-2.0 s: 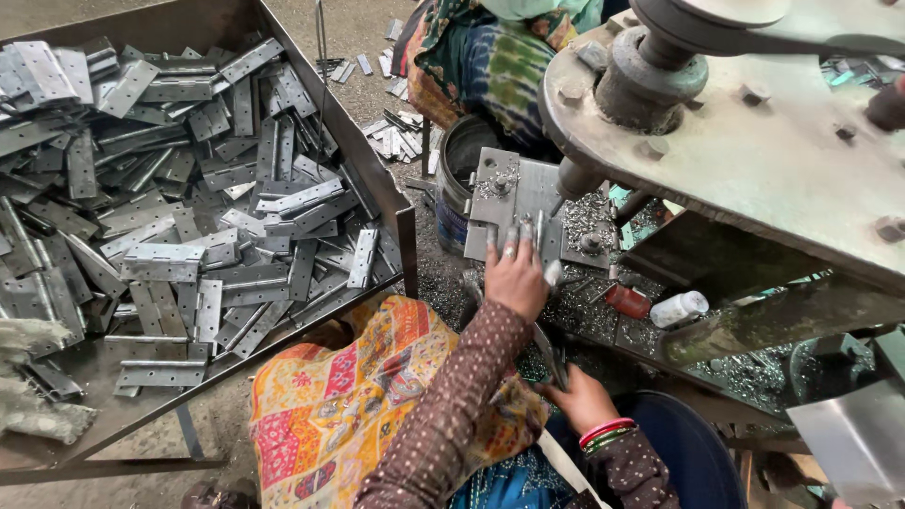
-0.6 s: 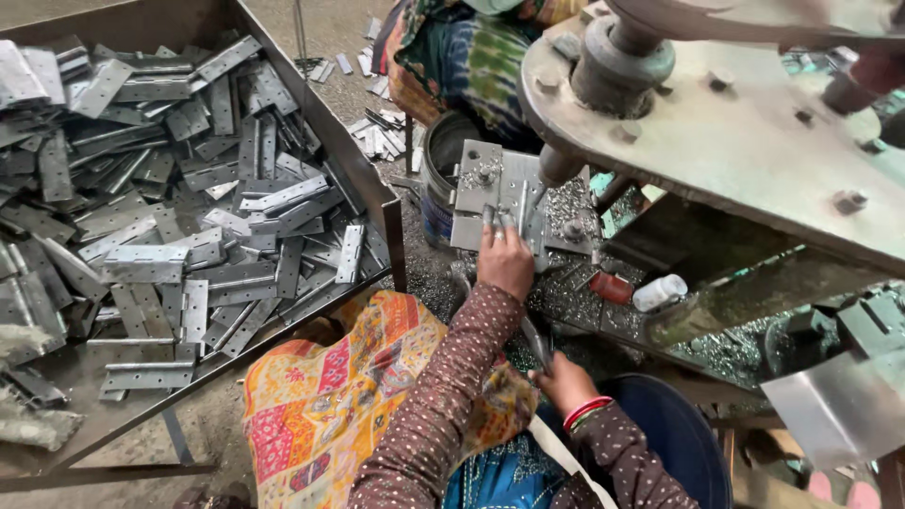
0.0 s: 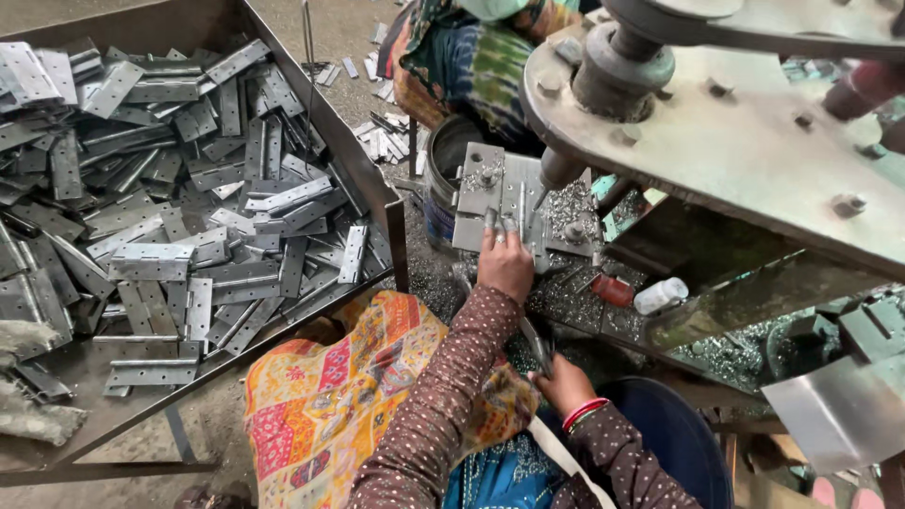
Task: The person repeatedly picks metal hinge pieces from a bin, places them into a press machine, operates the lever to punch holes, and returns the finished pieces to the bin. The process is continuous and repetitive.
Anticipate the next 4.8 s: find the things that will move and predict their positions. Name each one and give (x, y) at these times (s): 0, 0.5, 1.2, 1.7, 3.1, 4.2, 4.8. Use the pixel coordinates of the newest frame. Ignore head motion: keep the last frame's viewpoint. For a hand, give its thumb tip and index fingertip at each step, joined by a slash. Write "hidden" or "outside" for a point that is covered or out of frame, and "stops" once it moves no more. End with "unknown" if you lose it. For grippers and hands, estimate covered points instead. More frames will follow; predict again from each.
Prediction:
steel hinge: (520, 212) (528, 198) (528, 184) (531, 186) (531, 186) hidden hidden
steel hinge: (353, 253) (353, 253) (353, 253) (346, 248) (516, 252) (528, 216) (525, 198)
left hand: (521, 243)/(515, 242) (526, 236)/(520, 233) (527, 232)/(522, 229) (356, 266)/(343, 252) (503, 289)/(497, 250) (522, 256)/(517, 245) (521, 241)/(517, 237)

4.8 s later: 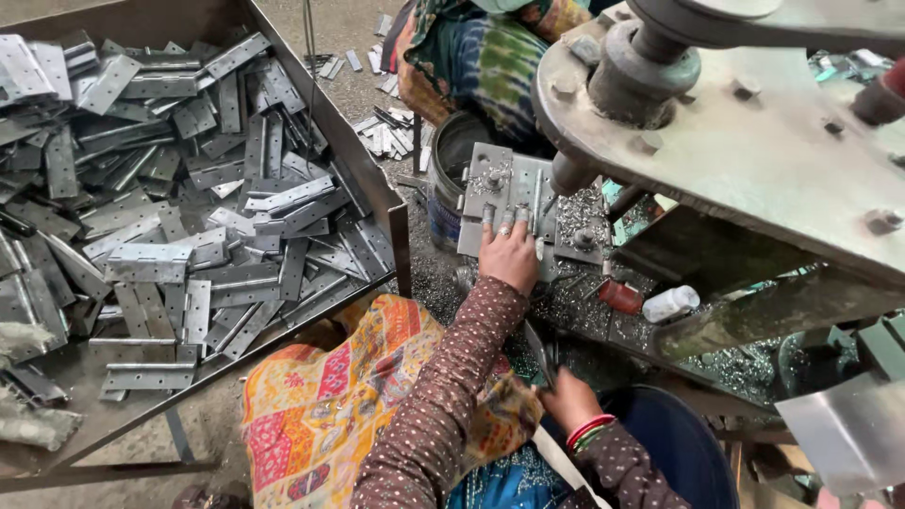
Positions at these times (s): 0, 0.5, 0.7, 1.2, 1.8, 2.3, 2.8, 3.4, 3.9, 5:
metal press lever: (537, 351) (544, 344) (532, 364) (549, 351) (548, 348) (538, 355) (532, 355) (532, 360) (543, 365) (557, 345)
steel hinge: (534, 201) (539, 192) (540, 180) (539, 257) (519, 232) (536, 238) (530, 210) (537, 197) (541, 189) (538, 175)
steel hinge: (195, 311) (195, 311) (195, 311) (195, 311) (195, 311) (195, 311) (195, 311) (195, 311) (195, 311) (257, 258)
left hand: (530, 243)/(525, 238) (526, 238)/(524, 238) (528, 217)/(528, 217) (531, 293)/(531, 274) (528, 250)/(527, 225) (532, 269)/(525, 247) (526, 241)/(532, 213) (530, 241)/(526, 232) (536, 236)/(539, 225) (276, 254)/(269, 246)
right hand: (539, 387)/(560, 380) (542, 387)/(563, 386) (526, 387)/(544, 380) (540, 376)/(565, 375) (542, 379)/(565, 377) (533, 388)/(554, 377) (530, 383)/(547, 377) (524, 391)/(539, 384) (530, 396)/(548, 387) (556, 385)/(578, 383)

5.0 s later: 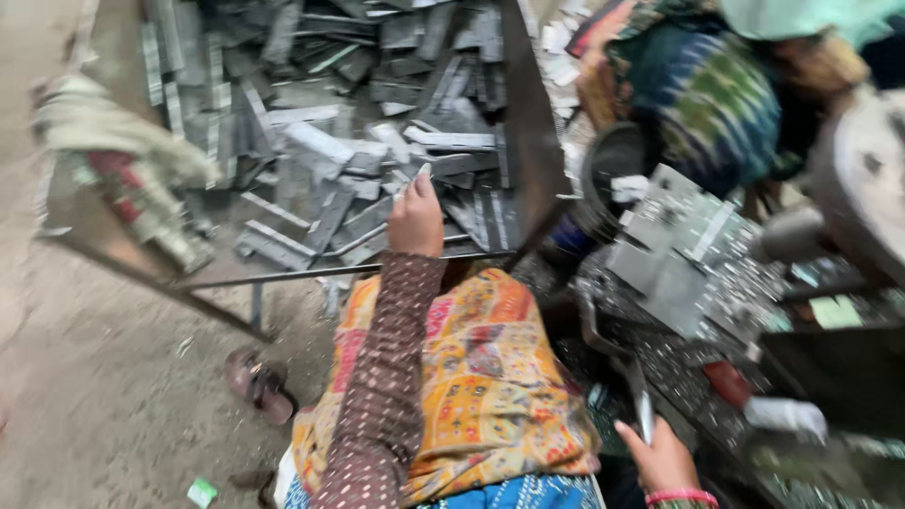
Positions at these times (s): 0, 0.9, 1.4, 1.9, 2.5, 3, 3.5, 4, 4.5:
metal press lever: (636, 389) (607, 396) (600, 393) (595, 393) (601, 394) (603, 401) (631, 389) (628, 391) (603, 391)
steel hinge: (416, 184) (704, 289) (704, 283) (699, 262) (715, 243) (718, 237) (728, 343) (676, 267) (701, 280)
left hand: (427, 187)/(423, 177) (663, 321)/(666, 301) (663, 314)/(661, 306) (666, 291)/(664, 282) (667, 288)/(669, 277) (681, 267)/(670, 266) (669, 338)/(675, 327) (655, 291)/(657, 265) (667, 312)/(670, 285)
right hand: (620, 426)/(641, 435) (589, 423)/(608, 428) (583, 416)/(604, 417) (582, 417)/(602, 416) (583, 427)/(601, 426) (585, 425)/(606, 430) (612, 416)/(636, 423) (609, 418)/(631, 423) (586, 416)/(603, 418)

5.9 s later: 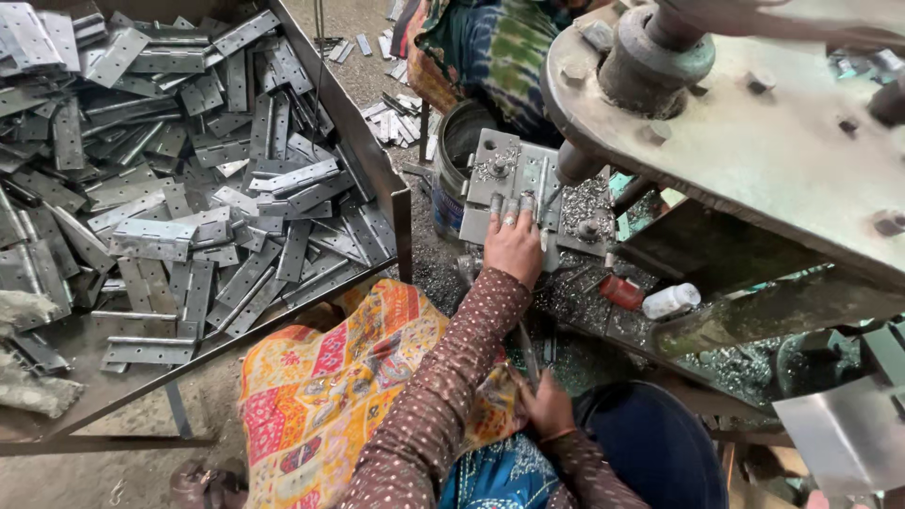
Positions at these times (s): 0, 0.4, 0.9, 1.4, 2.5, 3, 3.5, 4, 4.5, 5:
metal press lever: (527, 356) (541, 344) (549, 344) (551, 340) (542, 341) (540, 346) (529, 358) stops
steel hinge: hidden hidden hidden (311, 252) (370, 240) (529, 252) (533, 236) (536, 227) (531, 207) (535, 196)
left hand: (533, 239)/(529, 232) (532, 223)/(532, 214) (390, 235)/(372, 215) (318, 267)/(309, 260) (358, 269)/(344, 259) (510, 290)/(494, 258) (523, 267)/(513, 244) (519, 267)/(516, 250) (520, 246)/(515, 233) (528, 235)/(523, 226)
right hand: (522, 381)/(538, 376) (538, 382)/(552, 380) (543, 385)/(560, 391) (549, 382)/(566, 386) (534, 372)/(553, 371) (527, 372)/(551, 370) (524, 389)/(545, 382) (525, 385)/(541, 377) stops

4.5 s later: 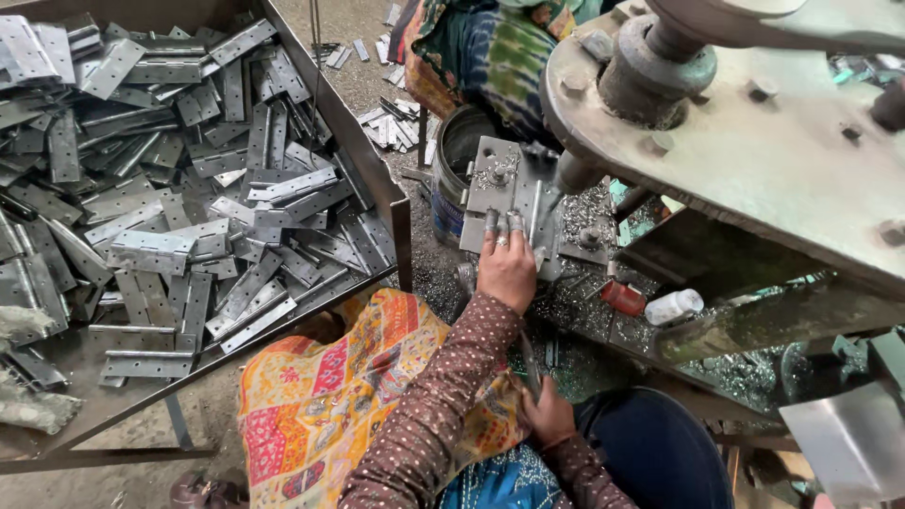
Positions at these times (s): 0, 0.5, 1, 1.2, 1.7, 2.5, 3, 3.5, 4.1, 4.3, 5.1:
metal press lever: (530, 363) (529, 366) (526, 364) (535, 353) (541, 353) (542, 356) (541, 350) (544, 348) (533, 359) (534, 364) (547, 356)
steel hinge: (534, 213) (539, 202) (539, 181) (535, 185) (540, 269) (537, 242) (538, 237) (537, 215) (540, 198) (539, 199) (538, 186)
left hand: (523, 252)/(519, 238) (532, 241)/(527, 232) (528, 218)/(526, 211) (528, 231)/(532, 214) (539, 283)/(537, 275) (532, 277)/(527, 257) (528, 272)/(522, 257) (527, 252)/(525, 244) (536, 231)/(532, 222) (533, 248)/(531, 241) (350, 272)/(346, 262)
right hand: (526, 390)/(541, 381) (523, 392)/(539, 382) (518, 388)/(535, 380) (533, 389)/(549, 386) (532, 382)/(554, 381) (536, 389)/(555, 387) (534, 384)/(557, 382) (541, 381)/(556, 374) (528, 389)/(551, 373) (525, 396)/(545, 391) (545, 399)/(561, 404)

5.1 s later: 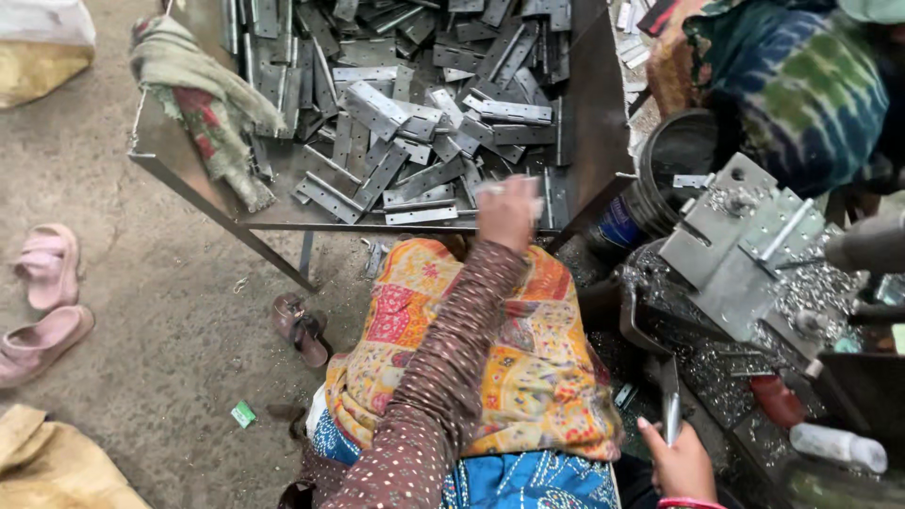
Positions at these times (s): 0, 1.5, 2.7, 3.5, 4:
metal press lever: (667, 387) (676, 391) (637, 386) (658, 382) (666, 380)
steel hinge: hidden (664, 210) (770, 252) (792, 223) (780, 245)
left hand: (528, 204)/(527, 193) (634, 206)/(635, 176) (741, 280)/(743, 263) (746, 257)/(761, 247) (731, 292)/(742, 276)
right hand: (642, 425)/(655, 439) (648, 412)/(662, 424) (620, 408)/(640, 409) (637, 416)/(658, 427) (642, 412)/(663, 423)

